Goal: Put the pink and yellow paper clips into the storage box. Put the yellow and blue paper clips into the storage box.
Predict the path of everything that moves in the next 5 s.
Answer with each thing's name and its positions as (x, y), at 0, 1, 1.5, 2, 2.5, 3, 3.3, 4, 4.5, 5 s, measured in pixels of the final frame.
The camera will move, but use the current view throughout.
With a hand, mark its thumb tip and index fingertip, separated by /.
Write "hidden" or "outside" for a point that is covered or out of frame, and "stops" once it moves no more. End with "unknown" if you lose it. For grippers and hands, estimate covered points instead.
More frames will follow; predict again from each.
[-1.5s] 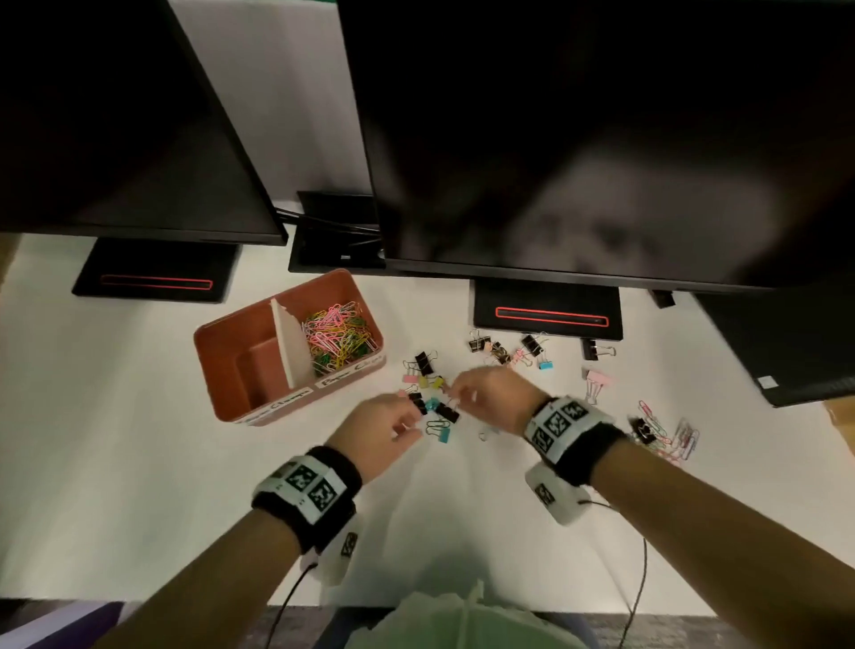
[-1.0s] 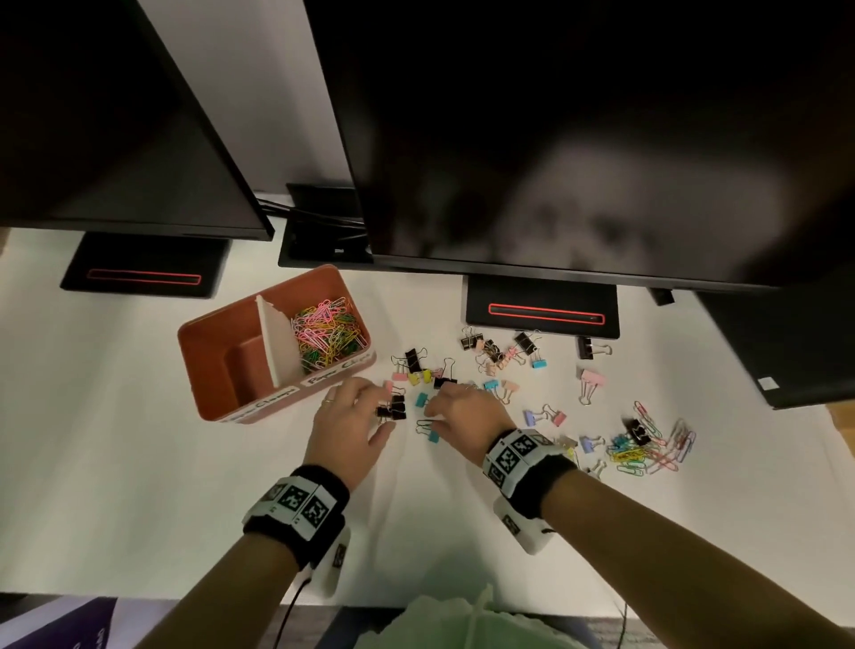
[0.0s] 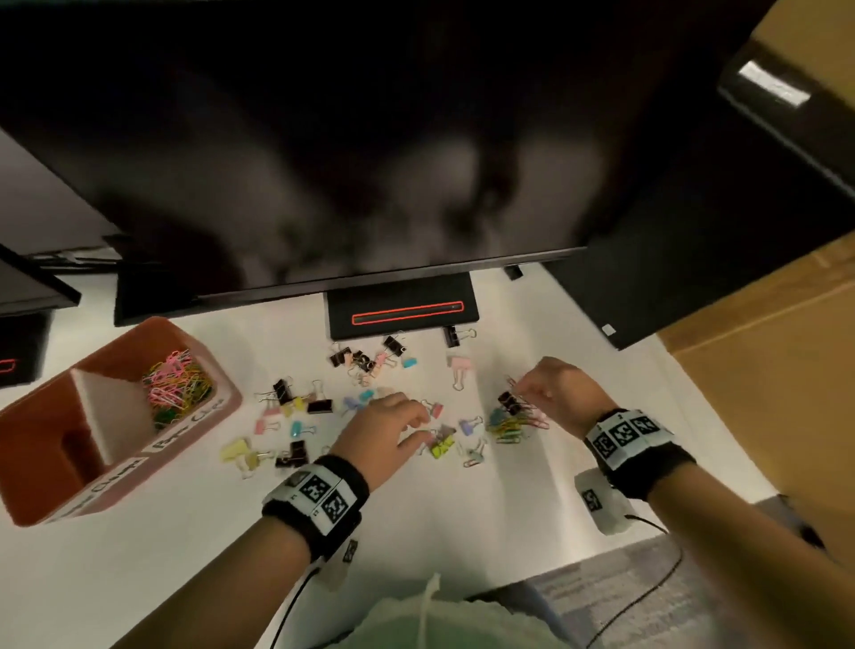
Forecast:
bunch of yellow and green paper clips: (506, 428) (506, 428) (506, 428) (507, 420) (451, 385) (156, 371) hidden hidden hidden hidden
bunch of pink and blue paper clips: (533, 416) (547, 405) (573, 398) (539, 409) (547, 394) (239, 361) (134, 371) hidden hidden hidden
large black binder clip: (509, 401) (509, 401) (509, 401) (509, 401) (509, 401) (509, 401) (509, 401) (509, 401) (514, 382) hidden
left hand: (430, 431)/(429, 421) (460, 436)/(459, 427) (491, 427)/(497, 426) (499, 425)/(503, 416) (456, 392)/(457, 381) (163, 383)/(148, 377) (137, 391)/(121, 360) (475, 447)/(474, 416) (481, 434)/(479, 429) (462, 401)/(458, 399)
right hand: (525, 398)/(518, 395) (543, 408)/(535, 395) (562, 404)/(556, 391) (531, 417)/(521, 403) (543, 399)/(538, 392) (248, 367)/(247, 363) (144, 388)/(154, 366) (516, 409)/(511, 373) (515, 398)/(511, 371) (515, 331)/(510, 292)

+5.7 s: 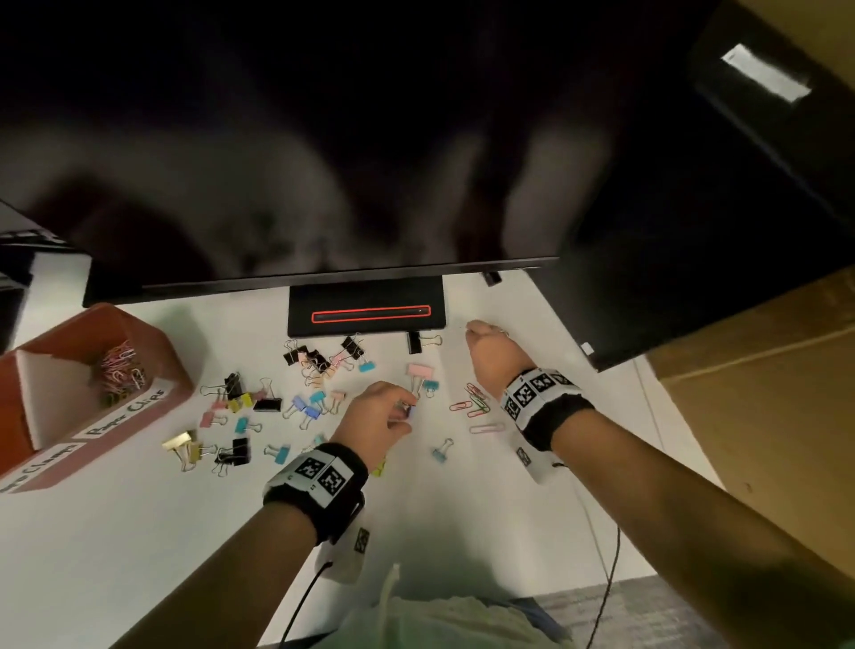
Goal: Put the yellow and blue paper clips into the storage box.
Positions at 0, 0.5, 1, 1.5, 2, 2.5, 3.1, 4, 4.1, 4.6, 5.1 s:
bunch of mixed-color paper clips: (477, 400) (477, 398) (467, 399) (475, 386) (483, 415) (476, 408) (477, 414) (86, 355) (83, 358) hidden hidden
pink paper clip: (460, 405) (460, 405) (460, 405) (460, 405) (458, 406) (460, 406) (464, 415) (69, 380) hidden hidden hidden
large yellow binder clip: (179, 442) (179, 442) (179, 442) (179, 442) (179, 442) (179, 442) (179, 442) (179, 442) (179, 442) (179, 442) (177, 466)
left hand: (405, 423)/(415, 401) (407, 427)/(409, 401) (407, 419)/(410, 421) (411, 421)/(412, 418) (447, 418)/(448, 420) (445, 404)/(452, 404) (451, 414)/(459, 414) (65, 389)/(67, 387) (55, 392)/(62, 377) (182, 482)/(193, 434) (185, 481)/(173, 474)
right hand: (480, 359)/(468, 333) (475, 413)/(472, 378) (469, 395)/(463, 391) (480, 390)/(470, 379) (489, 432)/(474, 398) (488, 415)/(481, 412) (483, 411)/(480, 411) (97, 355)/(93, 350) (83, 366)/(83, 347) (213, 480)/(207, 438) (225, 469)/(226, 457)

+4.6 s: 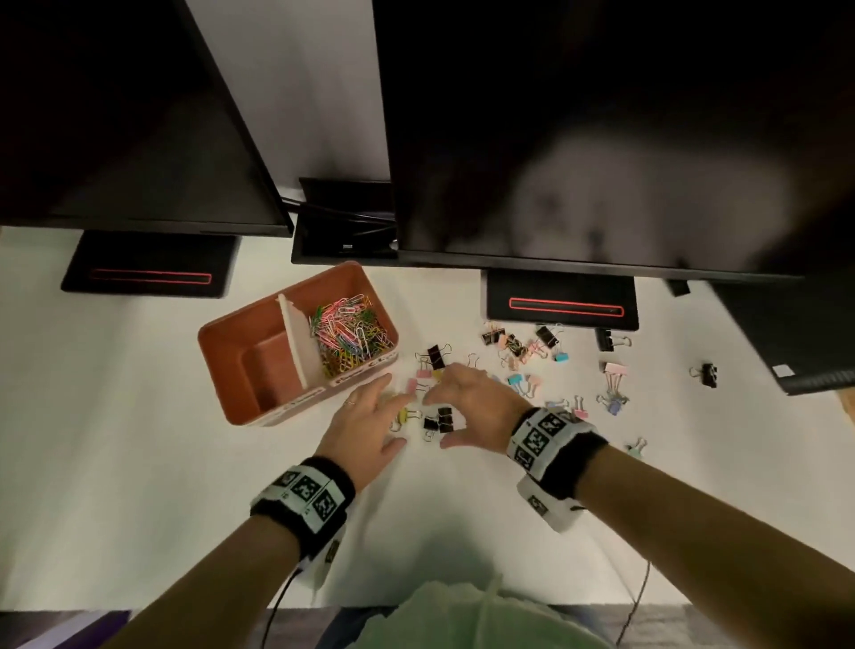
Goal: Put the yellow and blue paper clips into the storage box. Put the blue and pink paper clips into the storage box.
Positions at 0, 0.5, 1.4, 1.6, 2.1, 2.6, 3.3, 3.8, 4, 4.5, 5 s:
large yellow binder clip: (401, 416) (377, 424) (282, 381) (261, 372) stops
pair of black binder clips: (441, 420) (443, 426) (302, 403) (267, 397) stops
black binder clip: (436, 356) (436, 356) (436, 356) (436, 356) (444, 367) (456, 371) (261, 344) stops
black binder clip: (478, 381) (478, 381) (478, 381) (478, 381) (478, 381) (478, 381) (478, 381) (478, 381) (486, 387) (461, 375) (522, 372)
small teal binder clip: (436, 398) (436, 398) (436, 398) (436, 398) (428, 405) (404, 414) (321, 380) (255, 354) stops
small yellow binder clip: (450, 373) (450, 373) (450, 373) (450, 373) (450, 373) (450, 373) (450, 373) (450, 373) (450, 373) (471, 375) (493, 378)
left hand: (404, 440)/(412, 396) (395, 440)/(396, 431) (300, 376)/(315, 357) (418, 425)/(415, 389) (431, 414)/(434, 393) (410, 423)/(415, 413) (255, 381)/(265, 360) (441, 401)/(451, 354) (427, 386)/(437, 375) (420, 428)/(422, 420) (489, 439)/(493, 416)
right hand: (441, 443)/(426, 402) (437, 434)/(432, 423) (372, 359)/(378, 327) (444, 376)/(443, 326) (446, 387)/(431, 362) (446, 382)/(436, 373) (313, 366)/(310, 331) (486, 399)/(472, 369) (484, 394)/(475, 376) (461, 382)/(450, 374) (512, 382)/(502, 369)

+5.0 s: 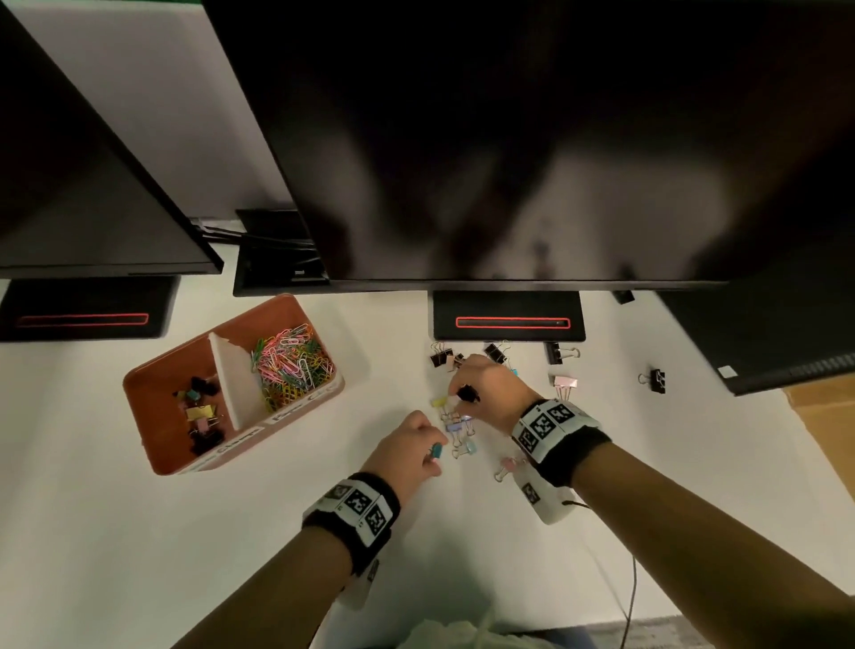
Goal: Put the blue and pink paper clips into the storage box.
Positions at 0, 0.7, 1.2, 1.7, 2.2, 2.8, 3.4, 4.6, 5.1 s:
black binder clip: (468, 393) (432, 402) (259, 398) hidden hidden hidden hidden hidden hidden
teal binder clip: (436, 450) (367, 451) (161, 410) hidden hidden hidden hidden hidden hidden
black binder clip: (441, 357) (441, 357) (441, 357) (441, 352) (442, 346) (425, 372) (384, 359) hidden hidden
black binder clip: (463, 363) (463, 363) (463, 363) (463, 363) (463, 363) (415, 388) (378, 382) hidden hidden
black binder clip: (494, 353) (494, 353) (494, 353) (494, 353) hidden hidden (436, 376) hidden hidden
left hand: (439, 465)/(444, 440) (375, 461)/(373, 454) (181, 418)/(165, 407) (314, 390)/(320, 364) (455, 378)/(466, 350) (412, 374)/(420, 365) (367, 372)/(376, 357) (440, 433)/(431, 375) (448, 415)/(452, 400)
right hand: (458, 404)/(449, 392) (437, 407)/(426, 401) (251, 415)/(235, 405) (390, 381)/(393, 343) (471, 386)/(474, 352) (445, 396)/(446, 382) (417, 390)/(413, 376) (488, 421)/(480, 377) (481, 408)/(475, 402)

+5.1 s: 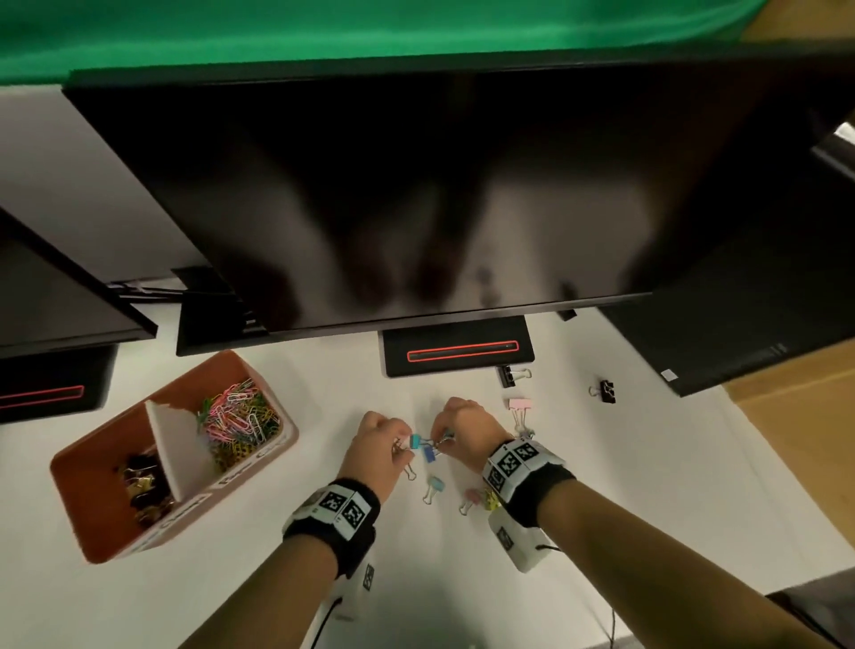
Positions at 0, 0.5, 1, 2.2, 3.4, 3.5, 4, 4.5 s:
lime-yellow binder clip: (492, 500) (492, 500) (492, 500) hidden (504, 481) (511, 467) (489, 456) (493, 459)
left hand: (406, 453)/(410, 436) (381, 462)/(380, 445) (379, 482)/(392, 457) (92, 457)/(125, 456) (467, 509)/(477, 484) (474, 510)/(485, 476) (446, 493)/(447, 488) (418, 450)/(419, 430)
right hand: (438, 442)/(433, 436) (449, 434)/(446, 431) (436, 458)/(423, 445) (137, 491)/(140, 457) (497, 502)/(490, 482) (503, 487)/(501, 473) (491, 470)/(479, 442) (488, 473)/(485, 462)

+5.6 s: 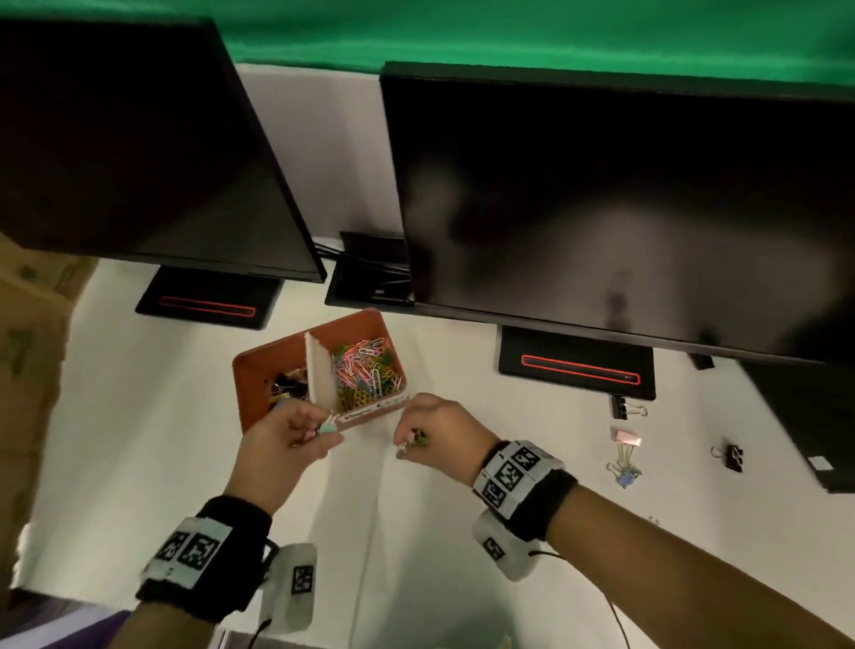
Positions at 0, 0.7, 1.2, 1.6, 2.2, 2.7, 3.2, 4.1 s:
large black binder clip: (733, 458) (733, 458) (733, 458) (733, 458) (733, 458) (729, 453) (698, 472) (618, 411)
large pink binder clip: (628, 438) (628, 438) (628, 438) (628, 438) (638, 453) (642, 456) (642, 456) (587, 451)
light blue binder clip: hidden hidden (691, 543) (708, 486) (781, 479) (803, 462) hidden hidden
lime-yellow binder clip: (415, 438) (273, 391) (273, 391) hidden hidden hidden hidden hidden
lavender binder clip: hidden (462, 473) (481, 479) (556, 473) (626, 482) (602, 481) (606, 462) (578, 447)
left hand: (339, 442)/(326, 426) (441, 458)/(449, 435) (477, 483)/(489, 482) (555, 486)/(563, 478) (629, 488)/(631, 482) (602, 486)/(607, 483) (610, 468)/(619, 465) (583, 461)/(583, 446)
right hand: (401, 453)/(397, 442) (525, 465)/(516, 445) (641, 542)/(637, 534) (658, 495)/(640, 472) (705, 486)/(696, 464) (728, 461)/(721, 444) (708, 490)/(705, 467) (628, 415)/(618, 398)

